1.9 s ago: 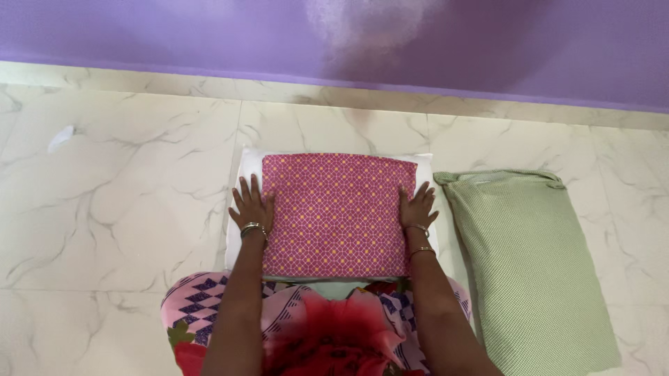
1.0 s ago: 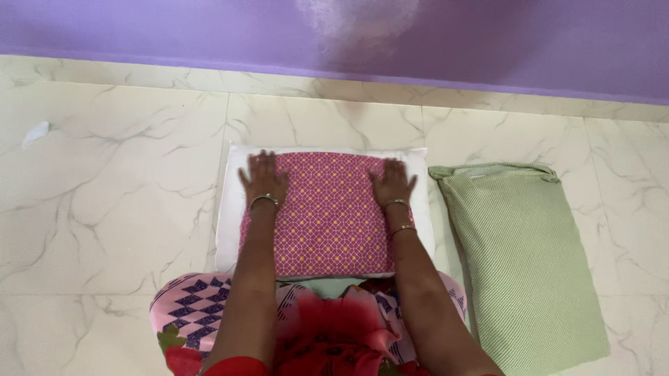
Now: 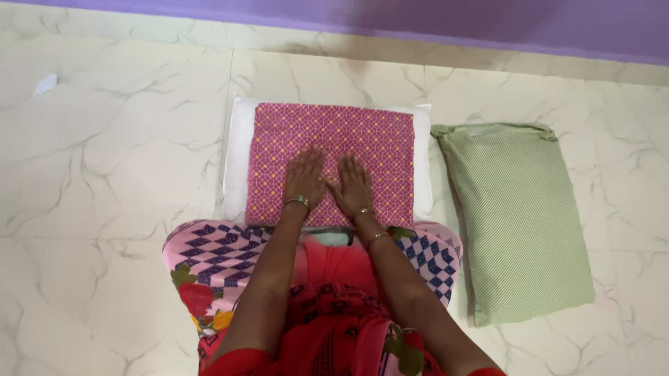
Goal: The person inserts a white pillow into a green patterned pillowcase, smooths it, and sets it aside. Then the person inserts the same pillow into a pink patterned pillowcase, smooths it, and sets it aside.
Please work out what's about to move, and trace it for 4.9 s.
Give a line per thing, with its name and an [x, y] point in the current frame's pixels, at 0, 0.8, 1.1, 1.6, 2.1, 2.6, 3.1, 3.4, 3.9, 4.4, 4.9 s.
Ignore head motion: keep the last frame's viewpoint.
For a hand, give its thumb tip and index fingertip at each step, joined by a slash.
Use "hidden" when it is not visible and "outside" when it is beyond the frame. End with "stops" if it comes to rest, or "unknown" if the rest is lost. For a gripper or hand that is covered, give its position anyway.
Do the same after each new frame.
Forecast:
green checked pillowcase: [515, 219] [515, 219] [515, 219] [515, 219] [515, 219] [515, 219] [519, 225] [500, 251] [498, 269] [506, 279] [533, 252]
left hand: [324, 177]/[321, 151] [222, 179]/[227, 187] [213, 170]/[213, 176] [254, 183]/[238, 176] [259, 190]/[241, 189] [258, 190]/[238, 185] [259, 188]/[238, 184] [260, 189]/[238, 186] [259, 187]/[239, 184] [264, 191]/[241, 184] [283, 214]/[278, 214]
right hand: [329, 178]/[343, 154] [431, 179]/[427, 186] [447, 180]/[442, 182] [424, 182]/[434, 180] [421, 187]/[438, 185] [460, 212]/[505, 199] [476, 224]/[502, 213] [467, 245]/[492, 237] [469, 264]/[499, 262] [464, 259]/[497, 257] [502, 221]/[500, 205]

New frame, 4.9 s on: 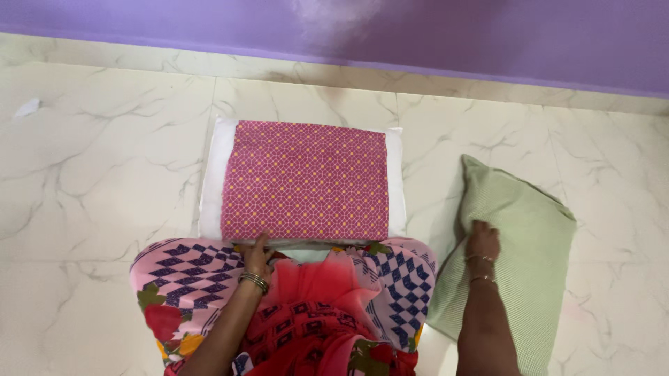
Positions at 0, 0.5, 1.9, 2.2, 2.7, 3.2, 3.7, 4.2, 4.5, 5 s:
white pillow with pink patterned pillowcase: [304, 181] [297, 177] [444, 194] [467, 224] [487, 225] stops
green checked pillowcase: [506, 262] [510, 218] [581, 253] [581, 253] [611, 260] [621, 263] [598, 155] [313, 177] [310, 174] [314, 165]
left hand: [266, 234]/[261, 234] [270, 218]/[266, 227] [449, 266]/[440, 225] [455, 283]/[450, 250] [444, 275]/[445, 254] [314, 257]/[299, 224] [326, 214]/[304, 208] [289, 245]/[282, 251] [300, 248]/[293, 253] [281, 231]/[270, 215]
right hand: [476, 234]/[474, 219] [456, 203]/[461, 195] [481, 276]/[492, 275] [476, 317]/[494, 314] [563, 284]/[578, 277] [622, 268]/[628, 261] [667, 185]/[656, 176] [370, 207]/[370, 197] [338, 253]/[335, 248] [317, 258]/[330, 232]

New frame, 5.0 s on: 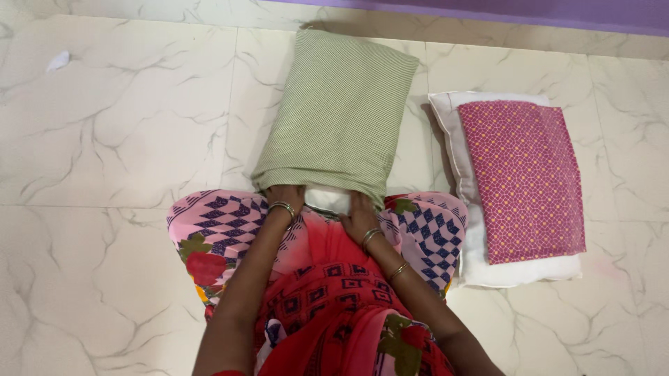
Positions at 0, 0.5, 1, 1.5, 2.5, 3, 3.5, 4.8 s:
green checked pillowcase: [340, 117] [340, 110] [340, 106] [344, 110] [319, 167] [321, 160] [313, 154] [308, 139]
plain white pillow: [327, 198] [326, 194] [332, 190] [331, 191] [289, 250] [293, 249] [299, 243] [315, 226]
left hand: [304, 187]/[293, 172] [292, 169]/[280, 180] [291, 167]/[284, 169] [297, 169]/[302, 175] [279, 179]/[267, 185] [258, 200]/[261, 174] [247, 195]/[247, 178] [357, 256]/[360, 233]
right hand: [341, 215]/[354, 188] [350, 190]/[374, 178] [377, 173]/[379, 172] [345, 195]/[355, 176] [322, 264]/[304, 253] [326, 269]/[311, 256] [353, 238]/[361, 224] [376, 176]/[373, 164]

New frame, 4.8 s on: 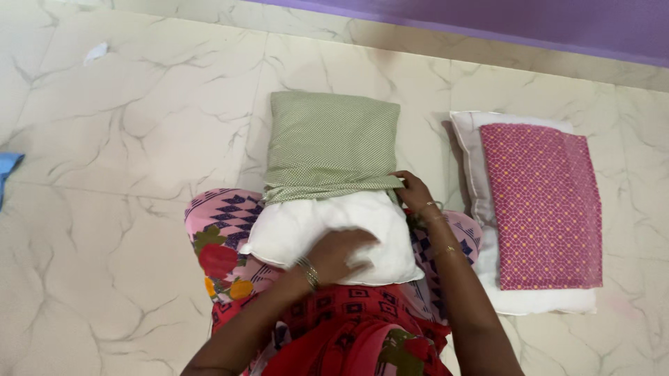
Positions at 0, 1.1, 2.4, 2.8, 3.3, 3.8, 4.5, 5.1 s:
green checked pillowcase: [332, 146] [350, 142] [317, 149] [308, 175] [310, 171] [292, 171] [339, 138] [328, 162]
plain white pillow: [332, 232] [385, 220] [364, 255] [370, 261] [373, 261] [402, 240] [422, 220] [426, 229]
left hand: [371, 266]/[377, 244] [294, 172]/[297, 159] [328, 122]/[317, 135] [272, 121]/[261, 118] [230, 99]/[236, 96] [188, 106]/[187, 105] [274, 162]/[269, 169] [263, 145]/[270, 159]
right hand: [394, 189]/[393, 176] [400, 247]/[391, 231] [349, 226]/[344, 205] [375, 231]/[378, 197] [380, 228]/[403, 205] [443, 232]/[456, 218] [334, 211]/[356, 202] [353, 225]/[365, 198]

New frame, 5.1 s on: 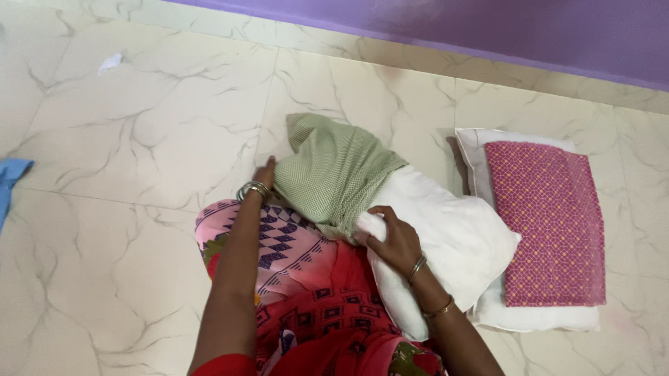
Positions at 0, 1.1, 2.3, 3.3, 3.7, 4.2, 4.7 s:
green checked pillowcase: [334, 172] [338, 182] [318, 168] [319, 157] [347, 164] [297, 119] [261, 139]
plain white pillow: [434, 240] [464, 243] [436, 248] [412, 256] [414, 265] [397, 243] [407, 231]
left hand: [270, 154]/[277, 169] [224, 147]/[214, 151] [258, 149]/[261, 158] [354, 190]/[344, 176] [367, 131]/[344, 123] [268, 70]/[263, 68] [297, 173]/[272, 163]
right hand: [361, 235]/[373, 208] [462, 227]/[467, 207] [437, 281]/[429, 248] [380, 184]/[403, 192] [354, 218]/[379, 186] [369, 246]/[391, 214] [430, 195]/[447, 178]

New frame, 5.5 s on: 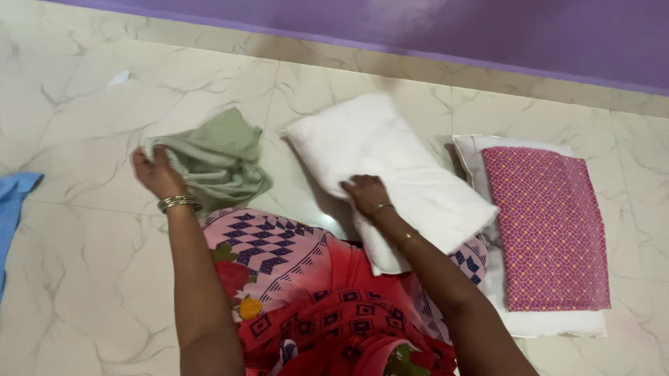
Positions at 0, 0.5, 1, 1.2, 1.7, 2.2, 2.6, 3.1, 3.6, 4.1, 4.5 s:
green checked pillowcase: [212, 160] [189, 182] [247, 142] [287, 165] [338, 177] [407, 48] [347, 178] [343, 183] [363, 188] [352, 189] [351, 203]
plain white pillow: [389, 178] [342, 167] stops
left hand: [159, 145]/[154, 144] [179, 143]/[156, 128] [199, 152]/[131, 87] [179, 130]/[198, 101] [247, 121]/[253, 117] outside [271, 230]/[277, 220] [269, 236]/[263, 222] [240, 234]/[250, 223] [253, 246]/[260, 231] [195, 286]/[205, 268]
right hand: [353, 198]/[342, 184] [357, 201]/[347, 184] [352, 175]/[343, 154] [366, 169]/[364, 161] [473, 133]/[453, 129] [582, 106]/[635, 70] [423, 251]/[427, 232] [414, 260]/[422, 252] [493, 246]/[484, 235] [461, 278]/[447, 243] [492, 293]/[496, 282]

